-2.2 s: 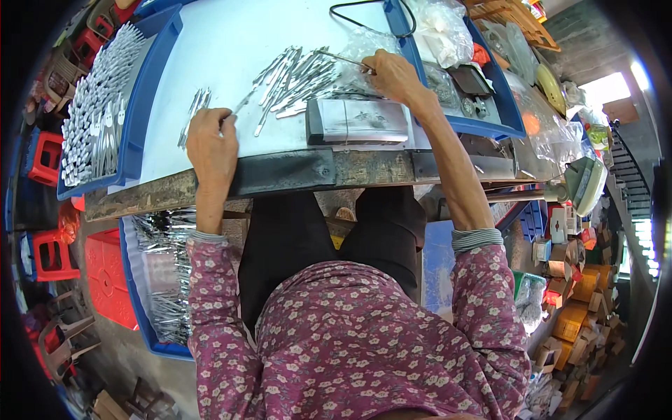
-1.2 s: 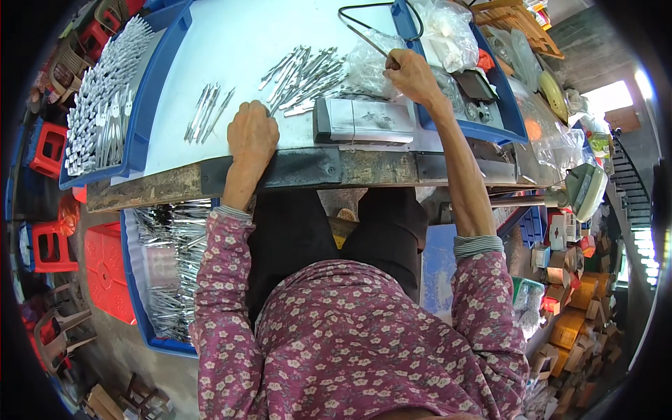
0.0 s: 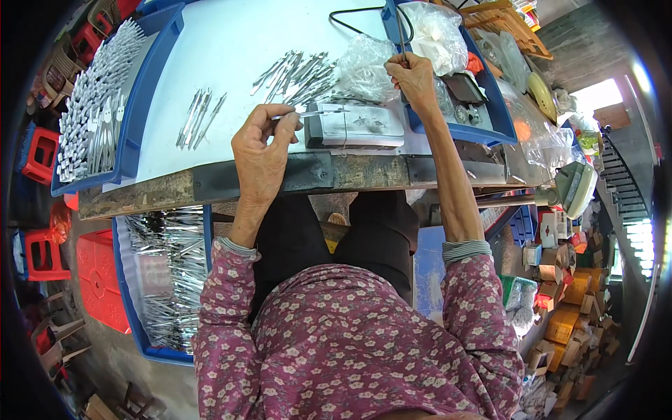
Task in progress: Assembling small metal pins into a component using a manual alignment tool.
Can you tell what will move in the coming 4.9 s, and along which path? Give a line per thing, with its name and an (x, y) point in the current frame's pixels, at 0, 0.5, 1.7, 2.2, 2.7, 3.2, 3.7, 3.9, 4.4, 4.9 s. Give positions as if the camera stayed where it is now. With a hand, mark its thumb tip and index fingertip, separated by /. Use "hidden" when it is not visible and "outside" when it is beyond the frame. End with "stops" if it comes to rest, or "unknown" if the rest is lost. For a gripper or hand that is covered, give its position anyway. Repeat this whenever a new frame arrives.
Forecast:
dark-handled metal rod tool: (404, 55) (403, 62) (388, 105) (367, 144) (364, 151) (376, 116) (396, 80) (383, 89) (385, 98) (401, 90)
slim metal component: (307, 113) (324, 125) (348, 132) (347, 132) (347, 133) (354, 112) (345, 124) stops
small clear plastic tip sleeve: hidden hidden (376, 121) (360, 136) (357, 136) (369, 113) hidden hidden hidden hidden
left hand: (294, 116)/(293, 112) (307, 123)/(309, 117) (332, 122)/(335, 122) (332, 121)/(341, 122) (333, 120)/(343, 125) (345, 116)/(348, 114) (336, 125)/(336, 120) stops
right hand: (387, 66)/(388, 68) (403, 84)/(406, 86) (376, 129)/(380, 122) (379, 144)/(370, 132) (377, 150)/(367, 137) (382, 118)/(379, 113) (370, 85)/(362, 75) (360, 101)/(359, 91) (359, 106)/(371, 103) (377, 99)/(389, 99)

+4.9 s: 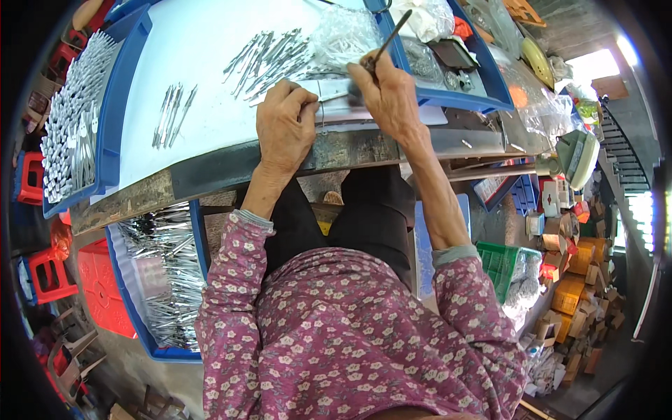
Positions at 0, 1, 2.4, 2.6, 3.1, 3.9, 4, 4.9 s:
dark-handled metal rod tool: (377, 56) (412, 53) (345, 40) (349, 28) (394, 25) (403, 66) (402, 67) (384, 80)
slim metal component: (323, 101) (336, 93) (204, 110) (203, 110) (187, 107) hidden hidden hidden
small clear plastic tip sleeve: hidden (368, 84) (214, 90) (212, 89) (193, 87) hidden hidden hidden
left hand: (312, 101)/(310, 98) (323, 99)/(322, 92) (196, 121)/(194, 119) (197, 122)/(193, 118) (189, 119)/(183, 115) (245, 79)/(236, 76) (244, 79)/(236, 76) (219, 113)/(214, 101)
right hand: (351, 68)/(365, 67) (388, 52)/(392, 56) (360, 51)/(363, 46) (357, 41)/(364, 38) (371, 39)/(370, 30) (377, 76)/(366, 66) (375, 78)/(365, 66) (356, 92)/(358, 86)

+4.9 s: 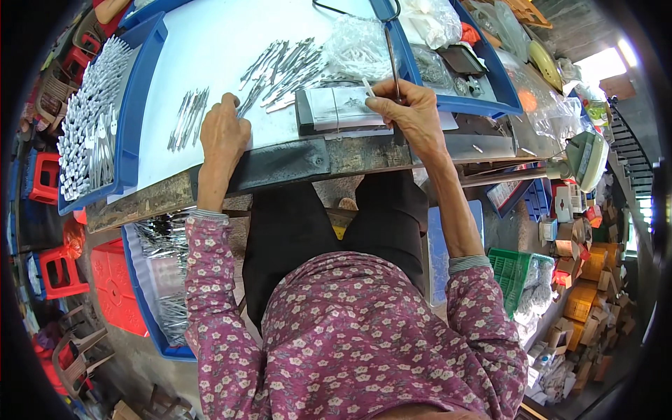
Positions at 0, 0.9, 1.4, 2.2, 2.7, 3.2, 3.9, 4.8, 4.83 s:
dark-handled metal rod tool: (397, 89) (382, 79) (391, 79) (338, 132) (341, 138) (365, 105) (393, 68) (378, 78) (382, 78)
slim metal component: (246, 102) (241, 100) (280, 104) (311, 123) (315, 125) (335, 92) (340, 111) stops
slim metal component: (255, 97) (243, 115) stops
small clear plastic tip sleeve: (369, 88) (385, 96) (374, 86) (324, 125) (325, 128) (359, 96) hidden hidden hidden
left hand: (238, 120)/(233, 108) (228, 109)/(225, 109) (246, 108)/(250, 104) (299, 118)/(301, 116) (302, 119)/(304, 117) (328, 105)/(330, 103) (332, 111)/(330, 108) stops
right hand: (370, 102)/(372, 96) (383, 100)/(385, 92) (369, 99)/(374, 95) (342, 137)/(336, 127) (347, 141)/(337, 129) (373, 109)/(365, 99) (361, 78)/(356, 69) (353, 88)/(365, 85) (356, 86)/(367, 85)

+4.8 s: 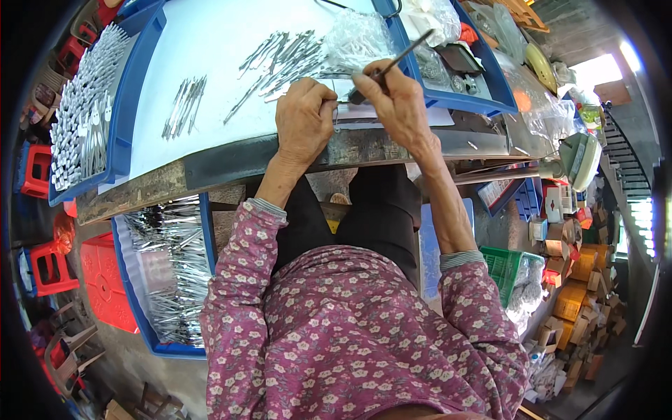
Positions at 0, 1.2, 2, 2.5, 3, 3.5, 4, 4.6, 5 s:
dark-handled metal rod tool: (384, 70) (419, 81) (404, 75) (419, 67) (413, 78) (432, 91) (419, 96) (394, 112) (397, 113)
right hand: (359, 77)/(369, 77) (398, 80)/(402, 82) (386, 77)/(395, 76) (376, 69)/(388, 64) (384, 80)/(391, 79) (404, 90)/(409, 92) (395, 104)/(402, 105) (373, 122)/(379, 119) (373, 122)/(379, 120)

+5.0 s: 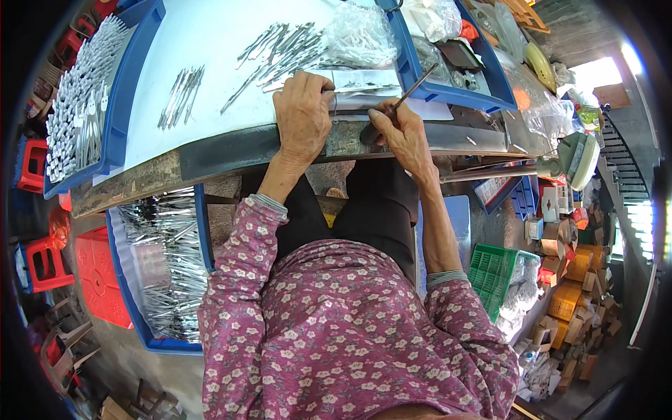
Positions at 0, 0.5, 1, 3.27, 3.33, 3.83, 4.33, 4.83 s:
dark-handled metal rod tool: (396, 106) (400, 107) (402, 108) (406, 117) stops
small clear plastic tip sleeve: (381, 89) (383, 97) (383, 97) (386, 102) stops

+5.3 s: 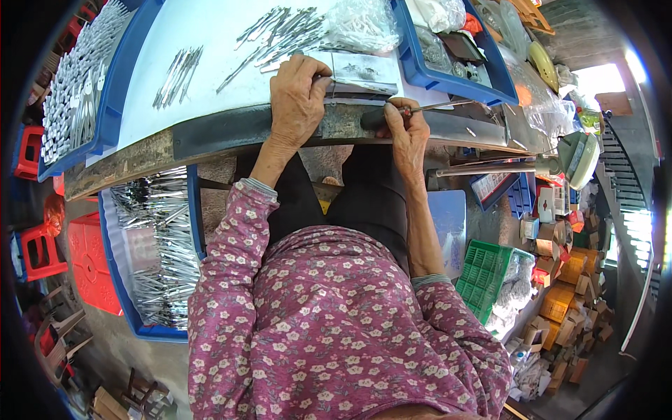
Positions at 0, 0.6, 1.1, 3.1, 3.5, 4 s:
small clear plastic tip sleeve: (385, 91) (383, 95) (383, 94) (377, 102) stops

